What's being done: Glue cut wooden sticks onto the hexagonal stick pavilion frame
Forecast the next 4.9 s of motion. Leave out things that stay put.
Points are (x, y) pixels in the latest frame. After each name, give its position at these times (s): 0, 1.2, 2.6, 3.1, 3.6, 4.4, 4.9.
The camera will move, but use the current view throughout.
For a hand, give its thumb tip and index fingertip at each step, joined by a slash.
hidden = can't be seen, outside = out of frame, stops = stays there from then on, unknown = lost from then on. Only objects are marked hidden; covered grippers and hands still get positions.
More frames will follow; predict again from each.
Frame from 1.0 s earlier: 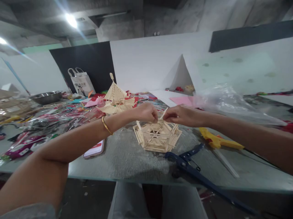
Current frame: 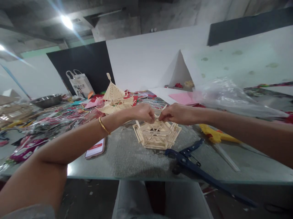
dark blue cutting pliers: (188, 163) (188, 163) (188, 163) (188, 163) (186, 161) (225, 168) (227, 157)
yellow hot glue gun: (215, 136) (215, 136) hidden (224, 136) stops

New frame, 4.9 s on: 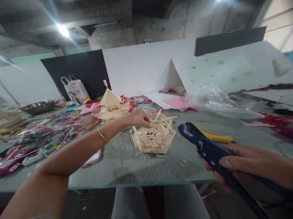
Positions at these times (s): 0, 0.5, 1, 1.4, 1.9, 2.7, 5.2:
dark blue cutting pliers: (215, 155) (207, 145) (207, 138) (211, 133) (214, 130) (201, 113) (161, 109)
thin wooden stick: (157, 117) (156, 117) (166, 112) (175, 110) (177, 110) (172, 100) hidden
left hand: (150, 127)/(148, 128) (151, 126)/(147, 127) (160, 116)/(155, 118) (173, 112)/(166, 116) (177, 111)/(170, 115) (170, 101)/(167, 105) (149, 111)/(147, 111)
right hand: (217, 158)/(207, 167) (204, 149)/(200, 152) (198, 143)/(199, 146) (200, 138)/(201, 141) (201, 134)/(205, 140) (190, 115)/(198, 121) (157, 115)/(161, 116)

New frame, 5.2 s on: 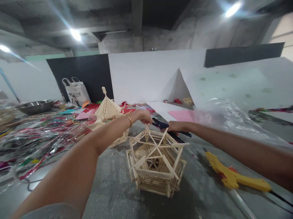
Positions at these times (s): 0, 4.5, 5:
dark blue cutting pliers: (166, 127) (177, 145) (177, 145)
left hand: (151, 126)/(149, 126) (152, 159)/(153, 158) (154, 160)/(152, 158)
right hand: (160, 132)/(166, 134) (217, 148)/(214, 139) unknown

